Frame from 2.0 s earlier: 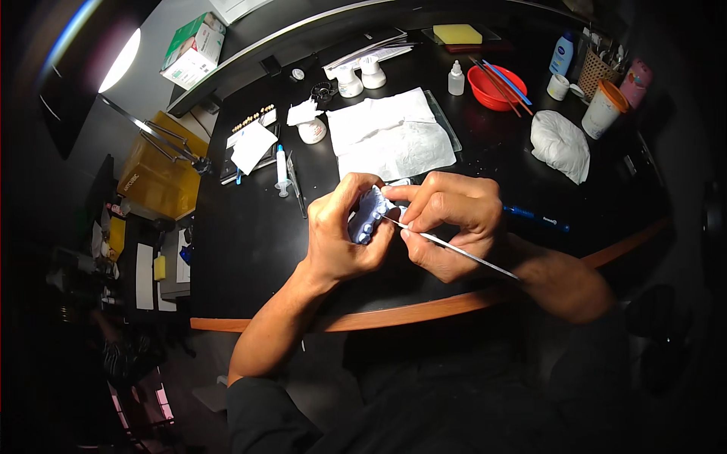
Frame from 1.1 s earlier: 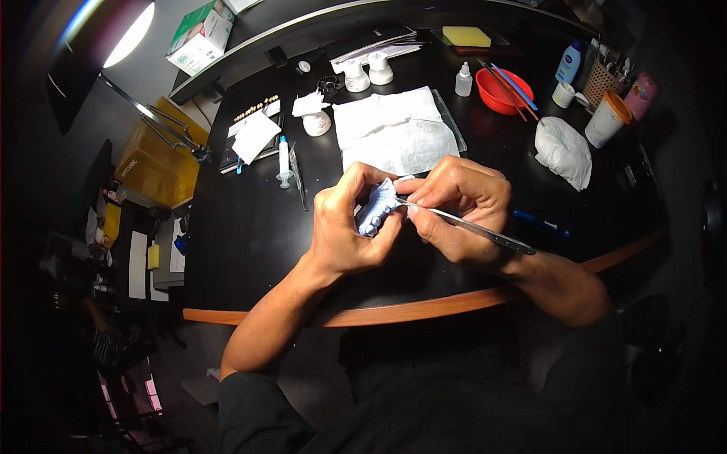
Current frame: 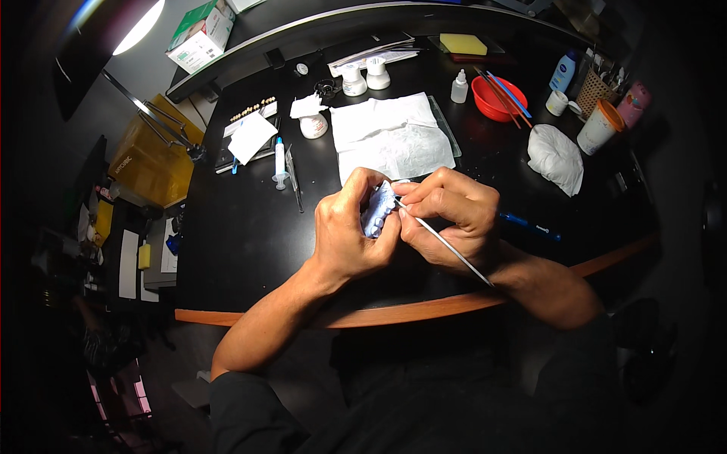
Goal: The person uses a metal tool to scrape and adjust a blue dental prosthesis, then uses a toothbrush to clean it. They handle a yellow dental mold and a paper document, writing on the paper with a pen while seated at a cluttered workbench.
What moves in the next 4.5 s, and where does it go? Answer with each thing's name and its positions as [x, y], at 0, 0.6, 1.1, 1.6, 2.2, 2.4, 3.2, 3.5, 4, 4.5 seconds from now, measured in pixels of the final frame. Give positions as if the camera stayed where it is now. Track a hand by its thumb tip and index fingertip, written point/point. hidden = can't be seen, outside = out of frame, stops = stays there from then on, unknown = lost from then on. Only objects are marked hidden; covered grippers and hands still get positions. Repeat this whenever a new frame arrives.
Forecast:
metal scalpel: [443, 241] [445, 241] [446, 247] [452, 242] [454, 240] [448, 241] [451, 243] [452, 243] [454, 240] [459, 237]

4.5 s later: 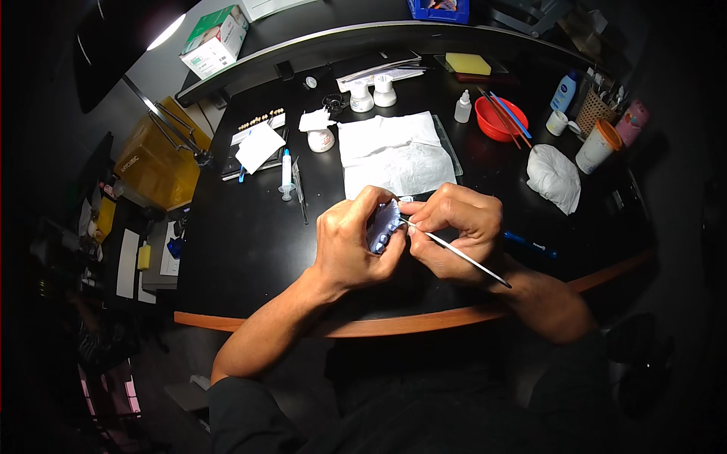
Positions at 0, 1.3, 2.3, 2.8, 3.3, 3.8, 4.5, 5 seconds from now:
light blue dental arch model: [384, 226] [383, 225] [383, 227] [382, 225] [381, 226] [381, 229] [350, 194] [349, 200]
metal scalpel: [457, 252] [468, 233] [467, 236] [464, 237] [461, 239] [463, 244] [506, 170] [475, 202]
blue toothbrush: [516, 238] [516, 238] [516, 238] [516, 238] [516, 238] [516, 238] [516, 238] [484, 222]
left hand: [395, 228]/[390, 205] [394, 229]/[391, 204] [392, 231]/[390, 207] [394, 231]/[391, 206] [385, 227]/[388, 204] [383, 230]/[386, 208] [335, 199]/[362, 190] [332, 171]/[363, 188]
right hand: [413, 228]/[423, 228] [418, 226]/[426, 229] [417, 232]/[425, 232] [415, 230]/[424, 230] [416, 233]/[423, 232] [416, 235]/[424, 234] [483, 165]/[473, 164] [485, 229]/[488, 220]

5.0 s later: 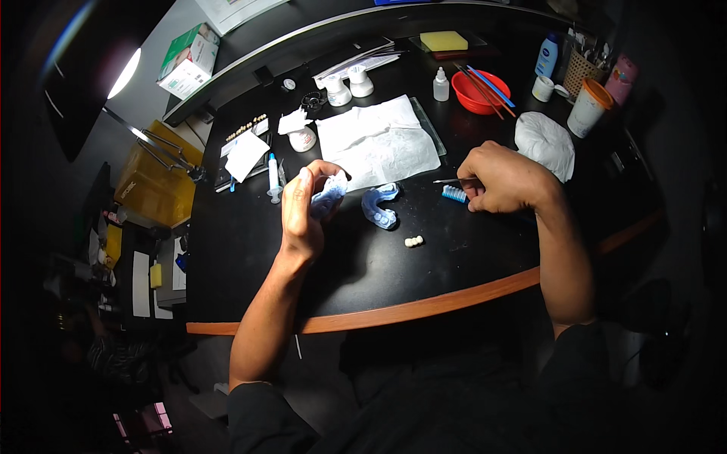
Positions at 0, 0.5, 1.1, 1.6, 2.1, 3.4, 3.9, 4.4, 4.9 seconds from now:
light blue dental arch model: [329, 195] [351, 207] [344, 204] [356, 208] [354, 214] [319, 193] [311, 187] [330, 187] [339, 184]
metal scalpel: [463, 180] [445, 185] [417, 191] [415, 192] [408, 192] [419, 200] [444, 206] [442, 233] [398, 247]
blue toothbrush: [474, 200] [381, 208] [399, 196] [404, 198] [394, 201] [404, 202] [442, 211] [405, 211] [405, 211]
left hand: [306, 170]/[343, 181] [317, 182]/[364, 198] [314, 177]/[352, 199] [329, 180]/[360, 198] [327, 176]/[367, 208] [277, 185]/[332, 172] [273, 161]/[327, 165] [317, 160]/[349, 164] [314, 157]/[352, 156]
right hand: [477, 207]/[479, 197] [395, 214]/[391, 208] [419, 195]/[412, 194] [408, 201]/[407, 200] [414, 198]/[413, 197] [426, 202]/[418, 200] [456, 215]/[453, 209] [468, 231]/[417, 214] [422, 277]/[378, 233]

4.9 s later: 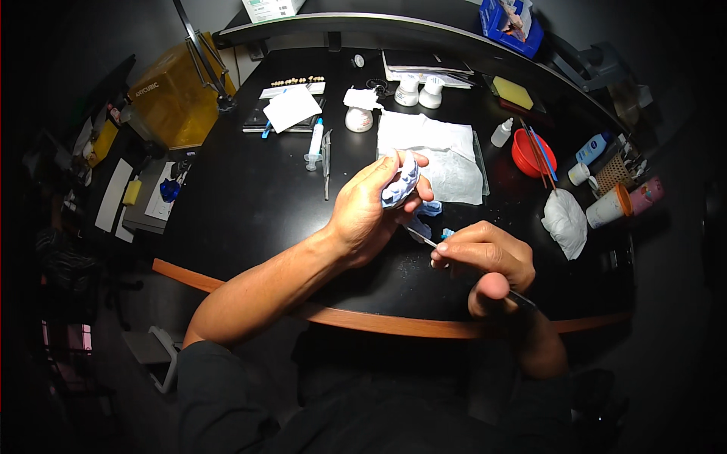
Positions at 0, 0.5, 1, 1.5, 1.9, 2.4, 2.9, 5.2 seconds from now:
light blue dental arch model: [401, 182] [406, 195] [424, 196] [434, 198] [435, 197] [436, 201] stops
metal scalpel: [469, 269] [477, 259] [486, 241] [499, 242] [505, 231] stops
left hand: [392, 145]/[423, 162] [398, 155]/[430, 175] [405, 212]/[441, 182] [428, 233]/[445, 173] [430, 225]/[443, 178] [432, 228]/[441, 180] [429, 238]/[446, 172] [433, 241]/[449, 173]
right hand: [494, 304]/[443, 247] [443, 245]/[451, 228] [465, 221]/[469, 201] [458, 231]/[470, 208] [479, 212]/[475, 209] [479, 214]/[474, 215] [480, 225]/[478, 217] [480, 221]/[481, 218]

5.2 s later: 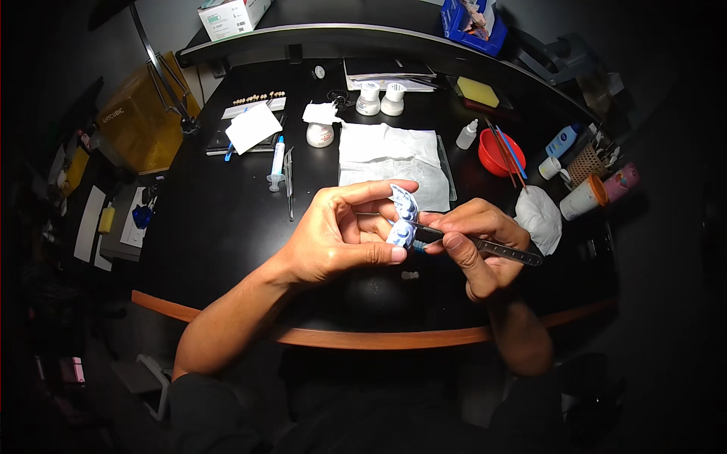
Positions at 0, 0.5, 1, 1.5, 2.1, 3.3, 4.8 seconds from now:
light blue dental arch model: [403, 218] [402, 223] [377, 218] [365, 195] [376, 209] [373, 186] [360, 172]
metal scalpel: [476, 244] [475, 253] [495, 249] [454, 241] [435, 228] [451, 260] [451, 260]
blue toothbrush: [423, 244] [423, 244] [423, 244] [445, 256] [414, 228] [458, 239] [458, 239]
left hand: [399, 258]/[412, 185] [400, 261]/[413, 184] [366, 231]/[399, 191] [364, 214]/[375, 164] [379, 235]/[387, 185] [377, 205]/[379, 158] [362, 189]/[364, 148]
right hand: [446, 234]/[447, 231] [438, 245]/[441, 241] [482, 230]/[462, 233] [450, 264]/[454, 253] [423, 236]/[434, 234] [375, 377]/[375, 367] unknown

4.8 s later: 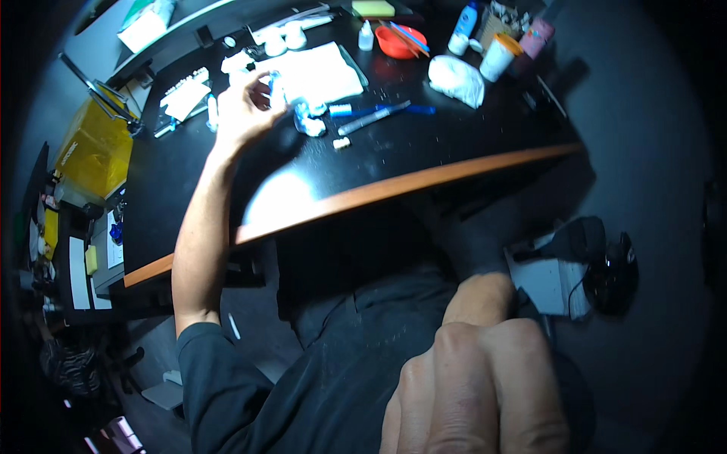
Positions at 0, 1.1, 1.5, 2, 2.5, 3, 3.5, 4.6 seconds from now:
light blue dental arch model: [276, 91] [277, 93] [279, 94] [276, 91] [274, 97] [269, 89] [284, 87] [292, 90]
metal scalpel: [374, 117] [374, 117] [374, 117] [374, 117] [374, 117] [374, 117] [374, 122] [368, 92]
left hand: [282, 103]/[273, 72] [284, 107]/[276, 74] [288, 108]/[278, 76] [285, 104]/[273, 72] [282, 111]/[275, 77] [278, 102]/[269, 71] [294, 103]/[280, 69] [290, 107]/[286, 66]
right hand: [595, 404]/outside outside outside [452, 422]/[407, 425] [435, 436]/[426, 449] [474, 406]/[469, 404] [392, 126]/[380, 120] [347, 69]/[334, 88]

